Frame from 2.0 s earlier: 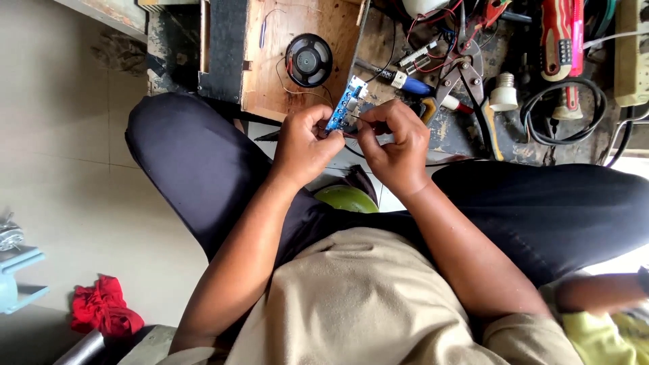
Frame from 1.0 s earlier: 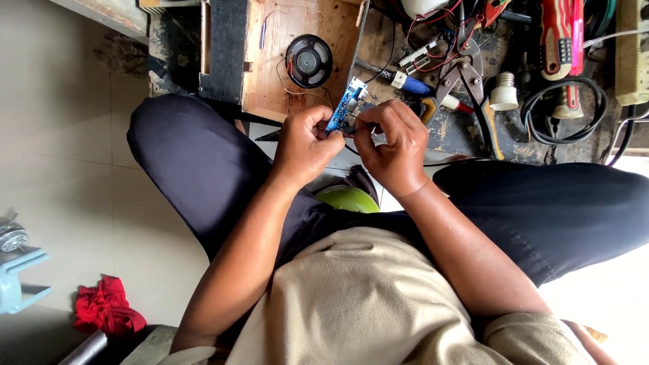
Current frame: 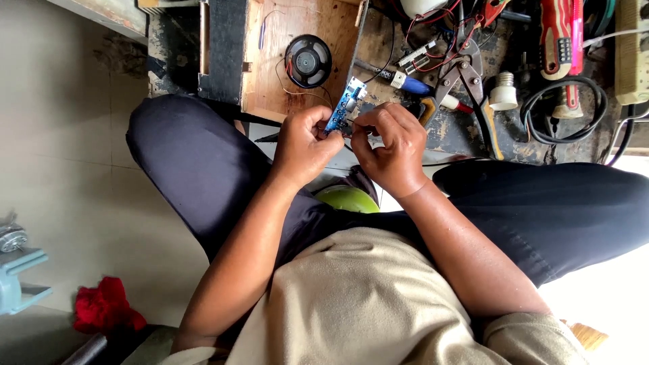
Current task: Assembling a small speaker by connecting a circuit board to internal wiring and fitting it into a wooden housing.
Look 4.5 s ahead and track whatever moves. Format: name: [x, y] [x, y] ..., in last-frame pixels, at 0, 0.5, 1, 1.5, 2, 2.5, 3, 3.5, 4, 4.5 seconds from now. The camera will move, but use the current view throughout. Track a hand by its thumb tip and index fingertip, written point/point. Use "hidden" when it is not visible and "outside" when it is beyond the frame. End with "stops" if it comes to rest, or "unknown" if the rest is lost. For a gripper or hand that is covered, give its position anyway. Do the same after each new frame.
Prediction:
left hand: [338, 134]/[341, 129] [338, 135]/[341, 129] [336, 137]/[339, 130] [338, 138]/[342, 130] [337, 135]/[343, 128] [337, 136]/[343, 129] [336, 136]/[343, 129] [337, 132]/[343, 125] [342, 126]/[346, 119] [340, 125]/[346, 116]

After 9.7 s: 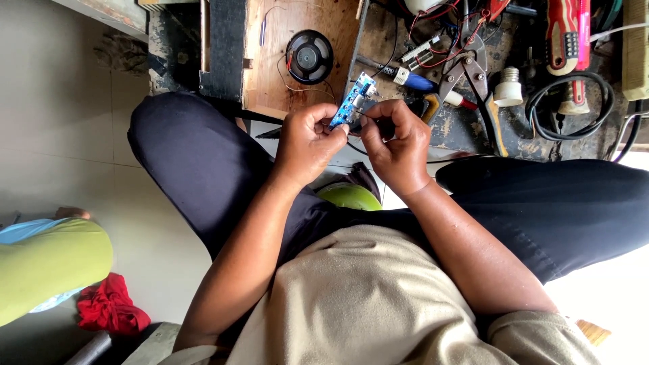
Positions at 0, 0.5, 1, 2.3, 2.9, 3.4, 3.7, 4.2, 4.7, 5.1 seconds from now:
small blue circuit board: [351, 100] [340, 89] [340, 87] [347, 90] [346, 93] [344, 91] [342, 93] [347, 92] stops
thin red and black wire lead: [361, 117] [346, 129] [346, 128] [350, 123] [348, 126] [352, 117] [353, 120] [349, 124] [351, 120] [359, 117]
left hand: [343, 128]/[348, 119] [337, 117]/[339, 108] [337, 113]/[340, 106] [343, 118]/[346, 108] [339, 119]/[341, 104] [338, 119]/[337, 102] [338, 119]/[338, 101] [338, 118]/[338, 100] [340, 121]/[341, 104] [342, 123]/[344, 106]
right hand: [367, 118]/[369, 119] [346, 127]/[354, 131] [349, 127]/[355, 130] [351, 121]/[356, 124] [349, 129]/[357, 123] [354, 120]/[354, 116] [354, 126]/[357, 115] [349, 128]/[353, 117] [359, 119]/[356, 120] [364, 120]/[359, 115]

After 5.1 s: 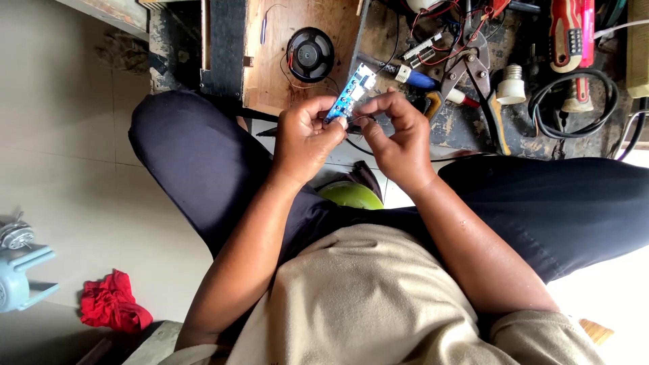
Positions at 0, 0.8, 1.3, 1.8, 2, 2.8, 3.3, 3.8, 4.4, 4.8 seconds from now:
right hand: [365, 118]/[360, 113] [361, 112]/[373, 96] [370, 111]/[370, 107] [363, 116]/[368, 106] [371, 112]/[370, 106] stops

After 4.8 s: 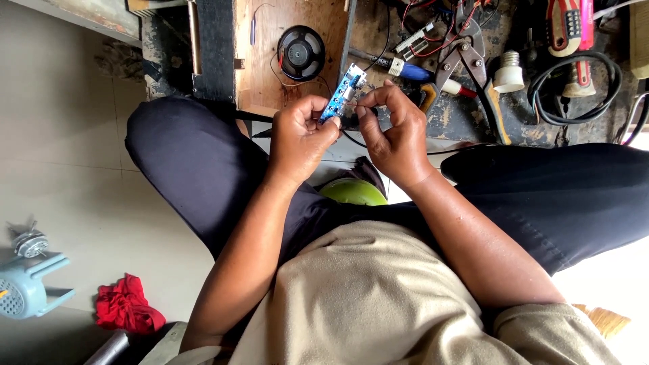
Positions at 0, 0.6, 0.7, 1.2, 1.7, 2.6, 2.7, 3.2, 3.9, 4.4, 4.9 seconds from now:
small blue circuit board: [343, 92] [342, 94] [342, 94] [343, 93] [338, 88] [335, 90] [334, 92] [330, 92] [327, 100] [335, 105] [341, 112]
left hand: [335, 120]/[336, 110] [335, 121]/[337, 111] [335, 120]/[337, 111] [334, 121]/[337, 111] [331, 117]/[332, 106] [330, 112]/[329, 103] [332, 113]/[330, 103] [331, 111]/[330, 101] [331, 115]/[325, 95] [333, 118]/[337, 90] [337, 120]/[347, 88]

